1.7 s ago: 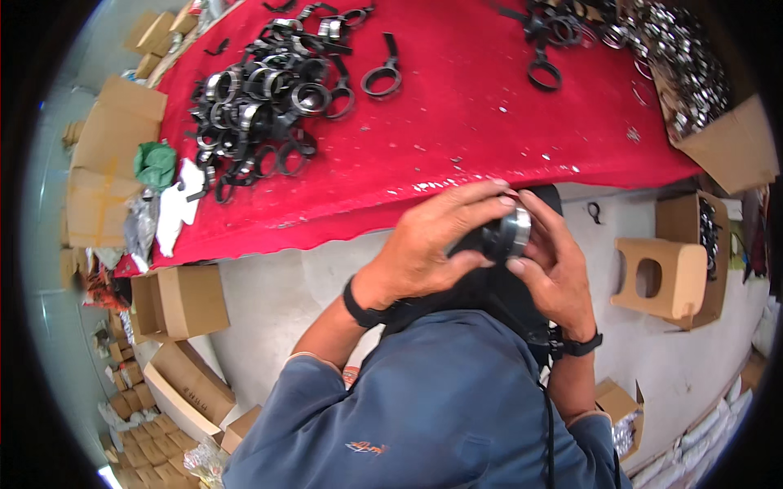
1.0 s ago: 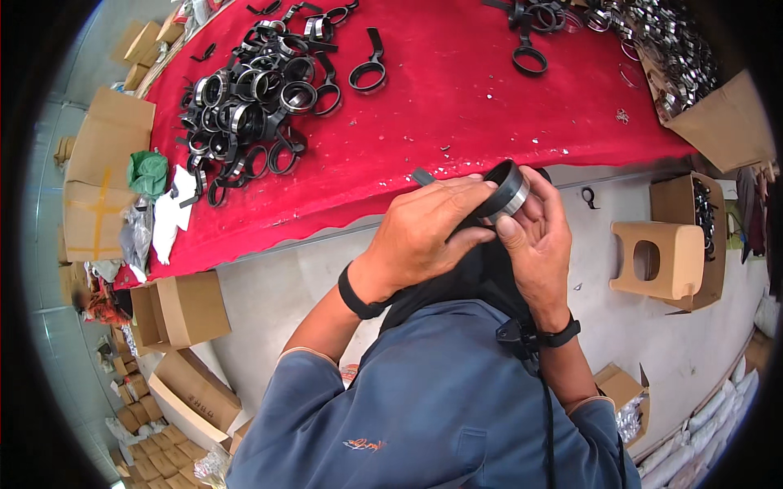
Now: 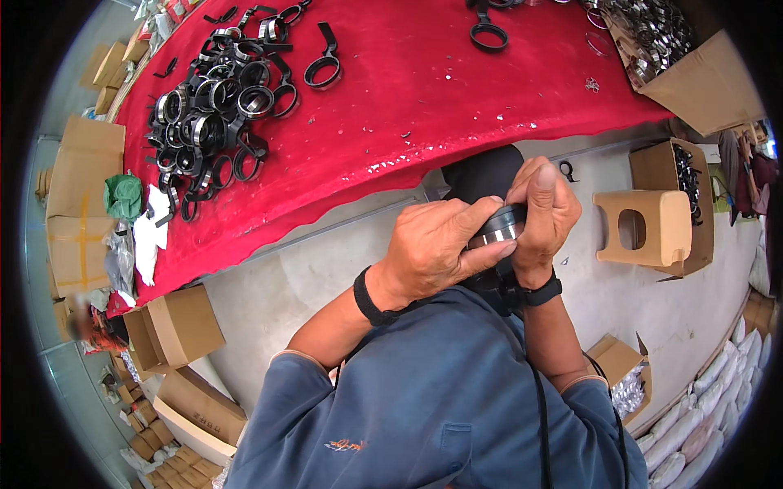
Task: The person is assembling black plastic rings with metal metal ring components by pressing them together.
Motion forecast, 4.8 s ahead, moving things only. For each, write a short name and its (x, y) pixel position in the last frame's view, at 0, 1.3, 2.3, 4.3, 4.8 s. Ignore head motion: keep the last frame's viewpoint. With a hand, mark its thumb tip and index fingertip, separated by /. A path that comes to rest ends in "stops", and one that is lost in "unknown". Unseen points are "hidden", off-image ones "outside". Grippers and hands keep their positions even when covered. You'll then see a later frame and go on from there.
black plastic ring with handle: (488, 37) (488, 37) (477, 37) (478, 171) (494, 181)
shiny metal ring: (597, 43) (597, 43) (575, 49) (488, 180) (491, 181)
left hand: (507, 245)/(498, 200) (203, 80)/(195, 58) (482, 51)/(455, 34) (473, 209)/(462, 138) (452, 201)/(467, 185)
right hand: (545, 165)/(518, 202) (553, 121)/(529, 129) (605, 51)/(575, 25) (474, 218)/(501, 144) (553, 136)/(508, 146)

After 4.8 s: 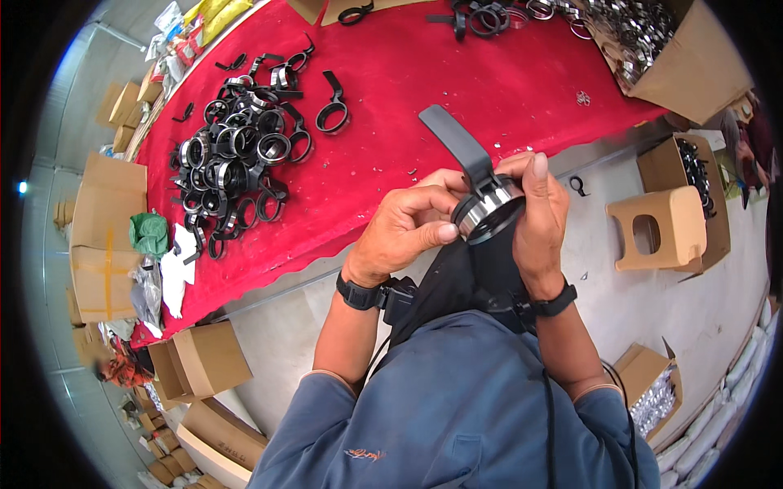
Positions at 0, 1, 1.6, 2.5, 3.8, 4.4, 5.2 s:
black plastic ring with handle: (487, 208) (489, 199) (502, 181) (530, 183) hidden hidden hidden
shiny metal ring: (487, 208) (486, 199) (502, 182) (531, 188) hidden hidden hidden
black plastic ring with handle: (459, 24) (459, 24) (459, 24) (459, 24) (456, 25) (434, 86) (425, 158)
shiny metal ring: (581, 28) (581, 28) (581, 28) (581, 28) (582, 22) (517, 95) (539, 155)
left hand: (452, 229)/(466, 214) (465, 154)/(455, 188) (503, 208)/(495, 179) (526, 217)/(515, 189) (460, 48)/(455, 9) (439, 108)/(436, 69) (421, 177)/(421, 114)
right hand: (538, 158)/(501, 174) (520, 145)/(506, 183) (562, 145)/(523, 167) (562, 146)/(538, 164) (567, 46)/(570, 38) (528, 118)/(531, 106) (586, 158)/(518, 96)

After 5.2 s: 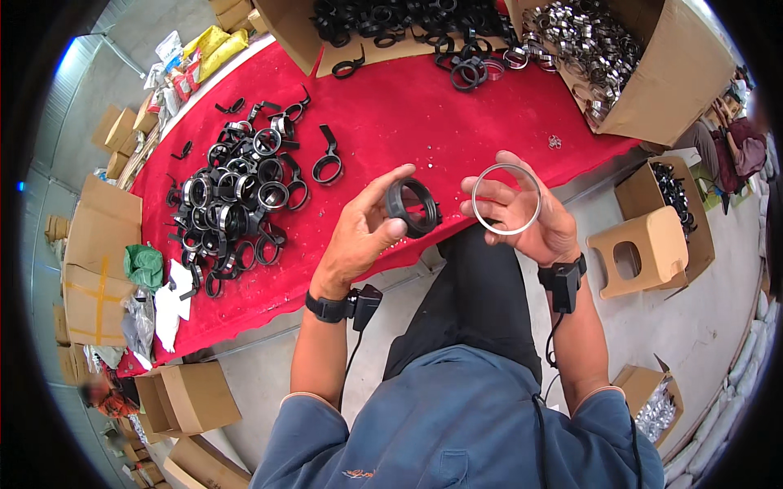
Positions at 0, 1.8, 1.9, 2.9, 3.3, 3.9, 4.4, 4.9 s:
black plastic ring with handle: (414, 207) (451, 235) (451, 235) (464, 259) (470, 254) (466, 257) (470, 254) (484, 234)
shiny metal ring: (507, 199) (496, 245) (496, 245) (519, 236) (476, 253) (459, 255) (459, 250) (485, 230)
left hand: (410, 223)/(408, 168) (462, 281)/(449, 196) (464, 281)/(450, 198) (468, 287)/(460, 228) (472, 285)/(464, 212) (470, 293)/(464, 219) (469, 296)/(474, 216) (472, 247)/(473, 237)
right hand: (549, 197)/(491, 149) (546, 243)/(503, 207) (543, 242)/(502, 207) (563, 219)/(514, 217) (499, 277)/(500, 221) (482, 292)/(476, 241) (486, 277)/(489, 233) (527, 210)/(494, 227)

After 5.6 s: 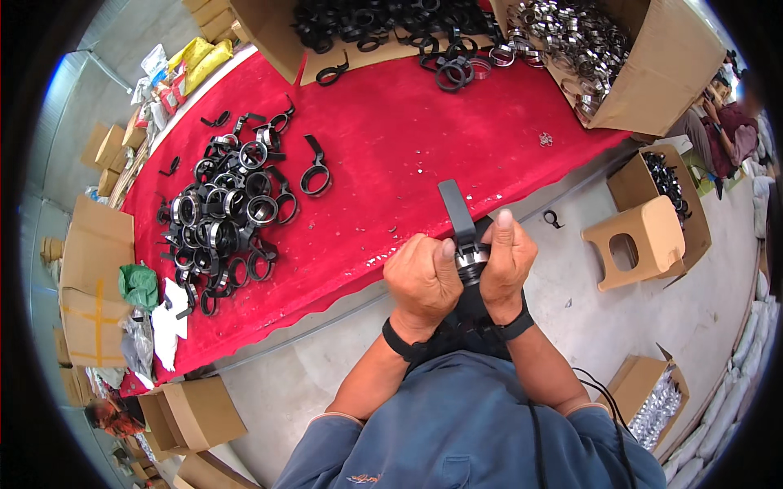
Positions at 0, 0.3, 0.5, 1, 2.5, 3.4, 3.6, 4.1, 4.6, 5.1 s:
black plastic ring with handle: (471, 258) (472, 257) (469, 252) (331, 178) hidden hidden hidden hidden hidden hidden
shiny metal ring: (472, 260) (473, 257) (470, 252) (333, 180) hidden hidden hidden hidden hidden hidden
black plastic ring with handle: hidden hidden hidden hidden (389, 166) (385, 174) (388, 205) (415, 237) (437, 250) (438, 237)
shiny metal ring: hidden hidden hidden hidden hidden (474, 156) (473, 155) (467, 189) (473, 227) (512, 223)
left hand: (447, 234)/(441, 258) (453, 234)/(444, 258) (451, 230)/(443, 255) (328, 181)/(318, 167) (380, 176)/(375, 166) (394, 195)/(388, 157) (399, 221)/(387, 184) (387, 233)/(432, 206) (404, 253)/(446, 219) (413, 222)/(430, 200)
right hand: (506, 209)/(484, 245) (509, 206)/(487, 245) (504, 199)/(483, 238) (496, 188)/(473, 206) (559, 84)/(560, 82) (484, 145)/(484, 131) (477, 167)/(469, 129) (490, 212)/(466, 157) (472, 263)/(469, 191) (549, 225)/(499, 183)

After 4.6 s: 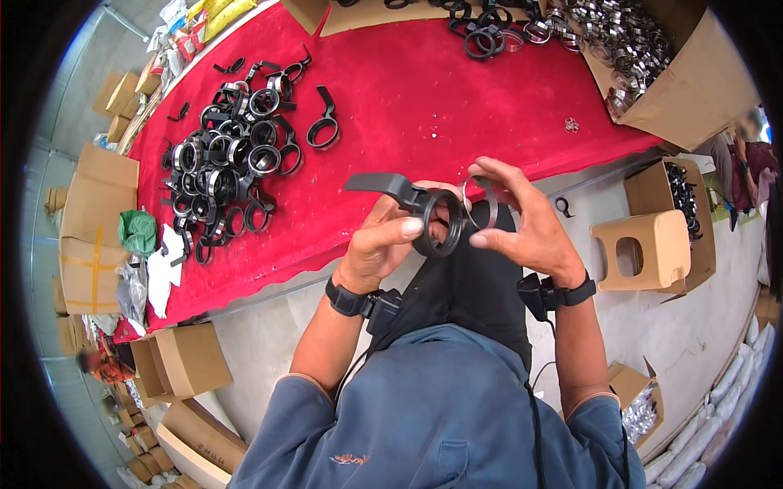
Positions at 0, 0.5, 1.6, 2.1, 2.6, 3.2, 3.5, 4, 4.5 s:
black plastic ring with handle: (438, 222) (441, 209) (462, 217) (464, 208) (486, 222) (494, 225) (502, 224) (520, 208) (506, 209)
shiny metal ring: (481, 203) (523, 207) (474, 221) (474, 211) (486, 228) (491, 230) (498, 228) (519, 209) (505, 212)
left hand: (402, 222)/(453, 190) (416, 190)/(438, 168) (464, 259)/(459, 177) (469, 248)/(466, 179) (470, 225)/(481, 226) (480, 197)/(460, 219) (486, 193)/(466, 220) (504, 196)/(496, 190) (500, 231)/(493, 206)
right hand: (474, 242)/(481, 164) (563, 217)/(516, 161) (467, 250)/(476, 190) (459, 244)/(479, 186) (522, 171)/(508, 205) (528, 179)/(508, 210) (544, 176)/(510, 199) (573, 158)/(532, 178) (552, 160)/(518, 181)

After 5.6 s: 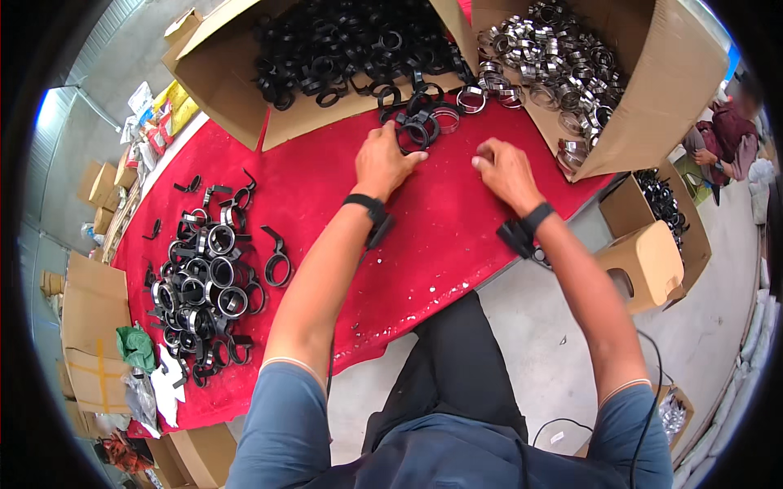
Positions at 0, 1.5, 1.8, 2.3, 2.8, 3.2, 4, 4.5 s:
black plastic ring with handle: (412, 136) (337, 313) (333, 319) (334, 327) (354, 323) (360, 329) (375, 366) (392, 370)
shiny metal ring: hidden (431, 251) (429, 257) (432, 301) (423, 315) (437, 311) (445, 342) (411, 364)
left hand: (420, 155)/(389, 123) (366, 311)/(332, 285) (364, 316)/(328, 289) (362, 324)/(327, 295) (365, 319)/(361, 298) (367, 322)/(363, 301) (375, 379)/(390, 309) (402, 393)/(397, 327)
right hand: (478, 159)/(484, 154) (437, 236)/(442, 221) (434, 272)/(418, 231) (467, 285)/(408, 264) (441, 320)/(421, 273) (461, 297)/(433, 275) (471, 342)/(432, 307) (416, 388)/(401, 351)

